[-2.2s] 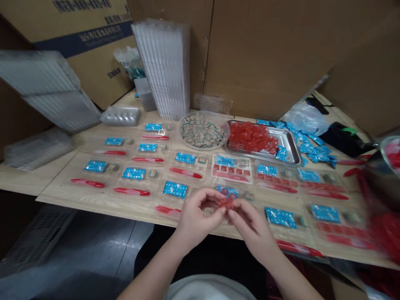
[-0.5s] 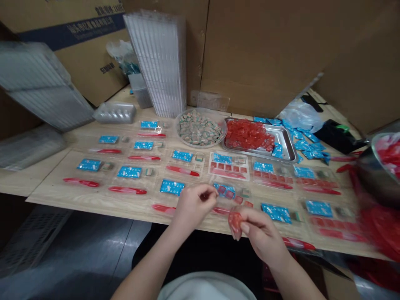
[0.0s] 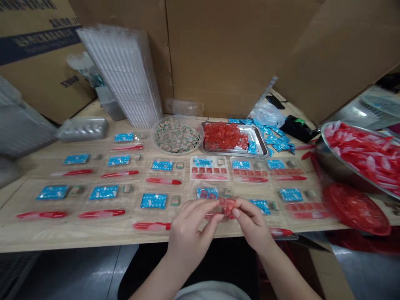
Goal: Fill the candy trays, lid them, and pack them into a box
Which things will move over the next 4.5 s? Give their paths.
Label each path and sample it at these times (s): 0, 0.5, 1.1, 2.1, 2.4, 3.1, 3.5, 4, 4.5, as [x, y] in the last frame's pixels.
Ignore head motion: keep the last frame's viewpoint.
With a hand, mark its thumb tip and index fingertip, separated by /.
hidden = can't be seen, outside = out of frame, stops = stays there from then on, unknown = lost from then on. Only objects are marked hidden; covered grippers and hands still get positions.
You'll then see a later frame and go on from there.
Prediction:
clear five-cell candy insert: [211, 196] [211, 196] [211, 196] [211, 196] [211, 196] hidden hidden [210, 196] [190, 192]
bunch of red candies in clear wrap: [227, 208] [235, 210] [253, 220] hidden hidden hidden hidden hidden hidden
red square candy: hidden hidden hidden hidden [229, 141] hidden hidden hidden [166, 195]
left hand: [216, 215]/[220, 206] [228, 214]/[231, 222] [243, 216]/[247, 225] [216, 220]/[219, 211] [217, 219]/[222, 210] [204, 215]/[209, 211] [205, 215]/[209, 211] [205, 215]/[207, 214] [157, 210]/[160, 208]
right hand: [231, 209]/[227, 217] [240, 217]/[243, 227] [255, 218]/[256, 232] [302, 179]/[298, 179] [230, 147]/[228, 145] [199, 186]/[193, 180] [198, 190]/[196, 192] [206, 186]/[196, 182] [233, 204]/[221, 186]

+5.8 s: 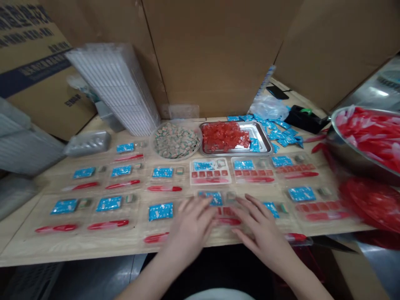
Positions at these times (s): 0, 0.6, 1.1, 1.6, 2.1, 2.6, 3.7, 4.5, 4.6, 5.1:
clear five-cell candy insert: hidden [132, 154] [193, 192] [189, 189] [198, 185] [197, 188] [207, 196] [205, 189] stops
small clump of red candies: hidden hidden hidden [227, 146] [217, 178] [219, 186] [212, 186] stops
small clump of red candies: hidden hidden hidden hidden hidden hidden hidden [211, 147] [210, 148] [203, 174]
left hand: [212, 218]/[218, 208] [145, 162]/[151, 152] [185, 196]/[180, 197] [187, 187]/[185, 184] [192, 188]/[189, 183] [187, 189]/[190, 183] [211, 223]/[216, 208] [213, 223]/[216, 207] [213, 223]/[217, 208] [201, 175]/[201, 171]
right hand: [237, 225]/[231, 210] [211, 201]/[203, 194] [216, 185]/[211, 178] [226, 146]/[225, 145] [222, 180]/[212, 181] [220, 182]/[214, 177] [211, 186]/[208, 189] [214, 149]/[213, 149] [212, 146]/[211, 146] [205, 172]/[207, 175]

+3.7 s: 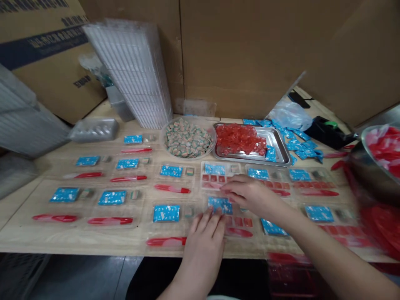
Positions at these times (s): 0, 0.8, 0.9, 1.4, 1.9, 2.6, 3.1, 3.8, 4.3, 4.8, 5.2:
clear five-cell candy insert: [219, 204] [217, 196] [218, 196] [220, 200] [220, 200] [220, 200] [220, 200] [220, 200] [214, 198] stops
small clump of red candies: hidden [226, 150] [223, 151] [221, 181] [217, 191] [218, 194] [219, 202] [227, 212] hidden hidden hidden
left hand: [222, 234]/[229, 219] [225, 235]/[229, 218] [225, 236]/[230, 220] [219, 183]/[217, 178] [214, 193]/[214, 186] [216, 195]/[214, 186] [222, 198]/[213, 195] [226, 211]/[227, 218] [212, 221]/[215, 220] stops
right hand: [225, 194]/[221, 196] [229, 153]/[227, 153] [226, 150]/[225, 149] [224, 181]/[224, 182] [223, 192]/[214, 192] [225, 195]/[219, 195] [225, 207]/[218, 193] [233, 220]/[223, 210] [216, 193]/[209, 191] [215, 196]/[205, 188] [214, 195]/[212, 196]

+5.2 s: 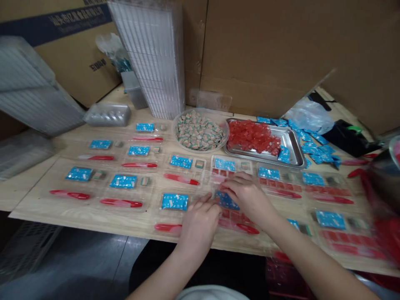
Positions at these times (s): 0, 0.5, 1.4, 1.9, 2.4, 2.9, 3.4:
clear five-cell candy insert: [220, 192] [228, 188] [225, 189] [224, 189] [223, 187] [228, 193] [234, 199]
left hand: [219, 213]/[222, 215] [219, 212]/[223, 210] [223, 214]/[227, 213] [223, 215]/[230, 214] [223, 216]/[229, 212] stops
right hand: [224, 189]/[221, 190] [254, 151]/[248, 148] [216, 190]/[213, 191] [244, 157]/[241, 161] [208, 180]/[206, 185] [206, 184]/[203, 187] [269, 202]/[255, 187]

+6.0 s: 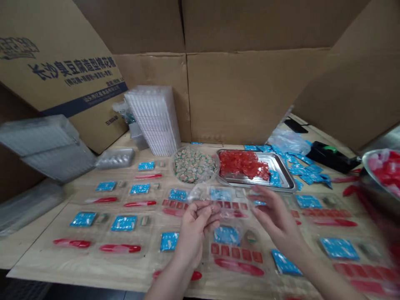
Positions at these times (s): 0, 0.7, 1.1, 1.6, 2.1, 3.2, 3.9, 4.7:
clear five-cell candy insert: [225, 200] [226, 205] [231, 232] [229, 236] [230, 235] [229, 234] [227, 234] [225, 235]
small clump of red candies: hidden [246, 169] [250, 226] [247, 238] [252, 235] [247, 240] hidden hidden
bunch of red candies in clear wrap: hidden hidden hidden hidden hidden [253, 175] [240, 226] [246, 252]
left hand: [212, 208]/[207, 206] [235, 226]/[239, 215] [231, 273]/[240, 261] [230, 273]/[238, 263] [231, 272]/[238, 262] [229, 271]/[238, 260] [234, 227]/[234, 217] [193, 243]/[199, 240]
right hand: [252, 211]/[248, 195] [245, 170]/[242, 168] [253, 225]/[246, 229] [257, 240]/[239, 234] [253, 238]/[241, 227] [251, 179]/[248, 174] [243, 225]/[237, 222] [256, 255]/[251, 250]

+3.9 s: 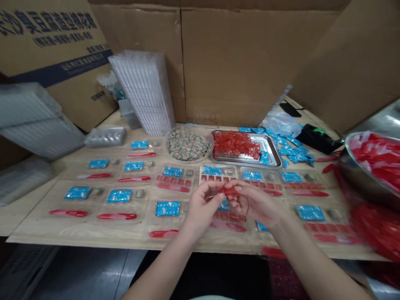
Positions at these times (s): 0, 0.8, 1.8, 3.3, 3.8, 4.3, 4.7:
bunch of red candies in clear wrap: [229, 192] [233, 214] [224, 215] [229, 206] [220, 220] [220, 205] [222, 202]
left hand: [224, 192]/[225, 185] [186, 206]/[191, 203] [214, 215]/[218, 212] [208, 229]/[222, 218] [216, 217]/[211, 195] [214, 232]/[223, 233] [214, 233]/[223, 230]
right hand: [232, 190]/[227, 189] [242, 215]/[238, 212] [225, 219]/[230, 216] [230, 204]/[226, 203] [222, 219]/[213, 210] [219, 204]/[219, 205] [222, 204]/[222, 203]

